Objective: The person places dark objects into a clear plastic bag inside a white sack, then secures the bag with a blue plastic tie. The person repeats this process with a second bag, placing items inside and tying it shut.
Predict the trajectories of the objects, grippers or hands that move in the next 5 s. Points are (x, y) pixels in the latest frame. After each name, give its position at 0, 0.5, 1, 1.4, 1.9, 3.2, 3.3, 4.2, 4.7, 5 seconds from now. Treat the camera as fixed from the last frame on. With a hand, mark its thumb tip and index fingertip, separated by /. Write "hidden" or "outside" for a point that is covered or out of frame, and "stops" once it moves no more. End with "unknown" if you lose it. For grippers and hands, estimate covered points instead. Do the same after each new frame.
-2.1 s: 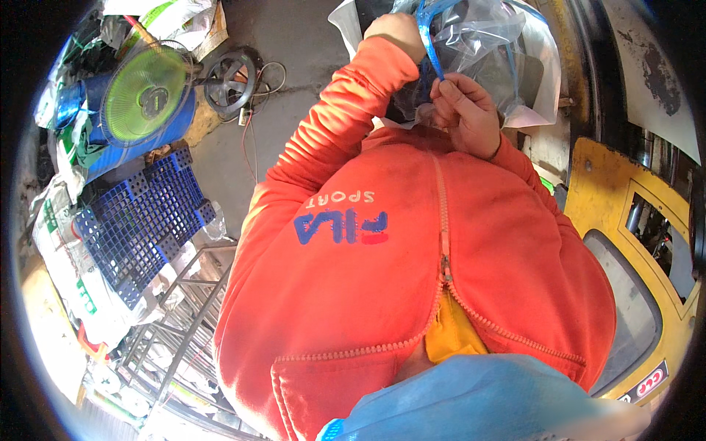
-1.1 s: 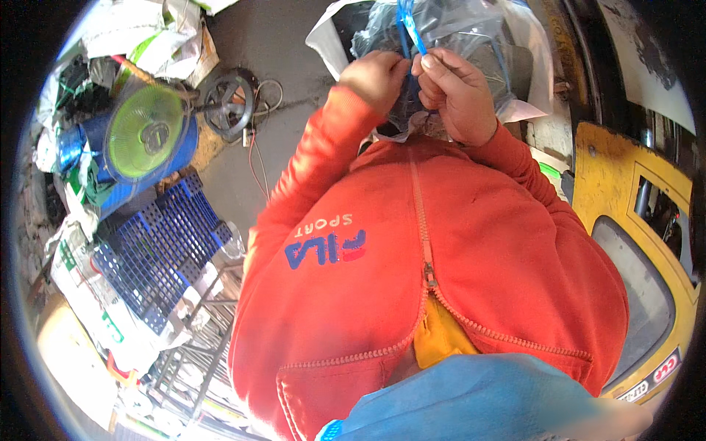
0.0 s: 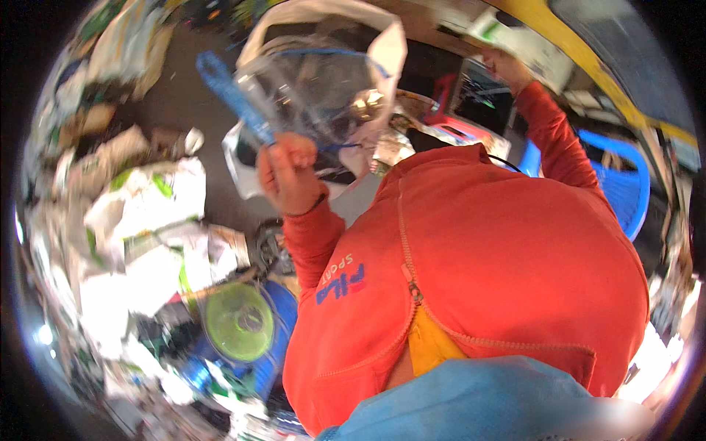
blue plastic tie: (234, 97) (278, 53) (263, 43) (225, 75) (204, 75) (212, 70) (212, 72) (218, 69) (225, 64) (230, 61)
left hand: (271, 148)/(292, 155) (286, 97)/(303, 113) (272, 77)/(270, 81) (222, 95)/(225, 101) (202, 96)/(206, 108) (217, 94)/(217, 108) (216, 94)/(217, 109) (221, 85)/(219, 103) (232, 80)/(226, 98) (238, 77)/(230, 96)
right hand: (477, 55)/(471, 61) (496, 67)/(492, 68) (549, 118)/(549, 117) (544, 152)/(542, 152) (538, 154)/(540, 151) (556, 165)/(550, 171) (555, 162)/(550, 169) (554, 153)/(550, 158) (553, 151)/(549, 155) (553, 148)/(550, 152)

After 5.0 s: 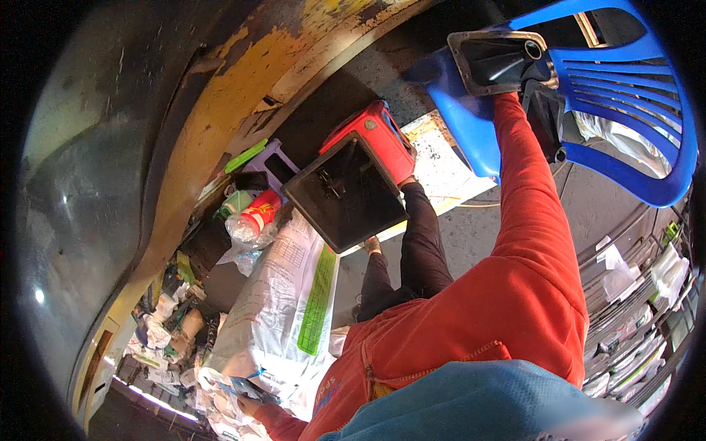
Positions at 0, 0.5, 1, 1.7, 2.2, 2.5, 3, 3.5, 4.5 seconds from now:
black funnel-shaped plastic part: (499, 62) (501, 60) (500, 57) (498, 79) (519, 78) stops
black funnel-shaped plastic part: (544, 121) (544, 121) (544, 121) (544, 121) (544, 121) (544, 121) (542, 142) (540, 181) (500, 159)
green and yellow work glove: hidden hidden hidden hidden (528, 78) (553, 72) (536, 107) (517, 140) hidden
right hand: (501, 73)/(503, 77) (501, 75)/(503, 77) (498, 70)/(500, 70) (497, 92)/(498, 91) (521, 81)/(516, 76) (557, 76)/(551, 79) (523, 150)/(523, 141) (558, 154)/(552, 151) (400, 180)/(393, 170)

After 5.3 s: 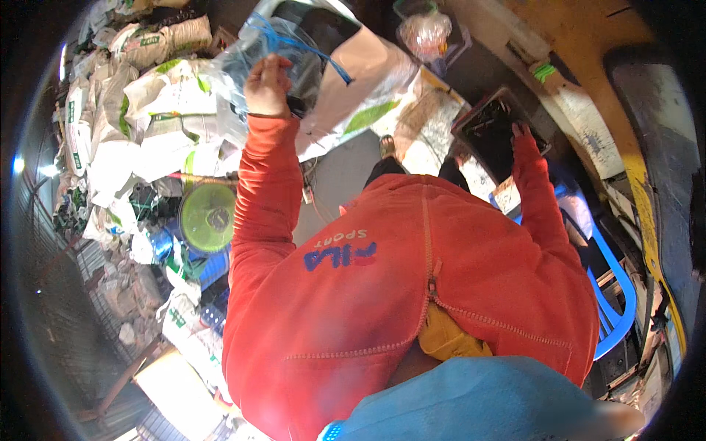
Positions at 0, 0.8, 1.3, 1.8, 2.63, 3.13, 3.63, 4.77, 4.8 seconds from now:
blue plastic tie: (267, 35) outside outside outside outside outside outside outside outside
small dark cutting tool: hidden (410, 67) outside outside (323, 2) (334, 10) (519, 106) hidden hidden
left hand: (271, 55)/(286, 64) outside outside/(326, 2) (326, 4)/(315, 14) (315, 10)/(311, 19) (314, 14)/(316, 16) (317, 9)/(315, 15) (250, 19)/(268, 20) (250, 32)/(268, 35)
right hand: (510, 127)/(514, 122) (415, 72)/(415, 67) (394, 3)/outside (353, 3)/(349, 1) outside/(334, 2) (350, 8)/(340, 6) (518, 101)/(520, 101) outside outside

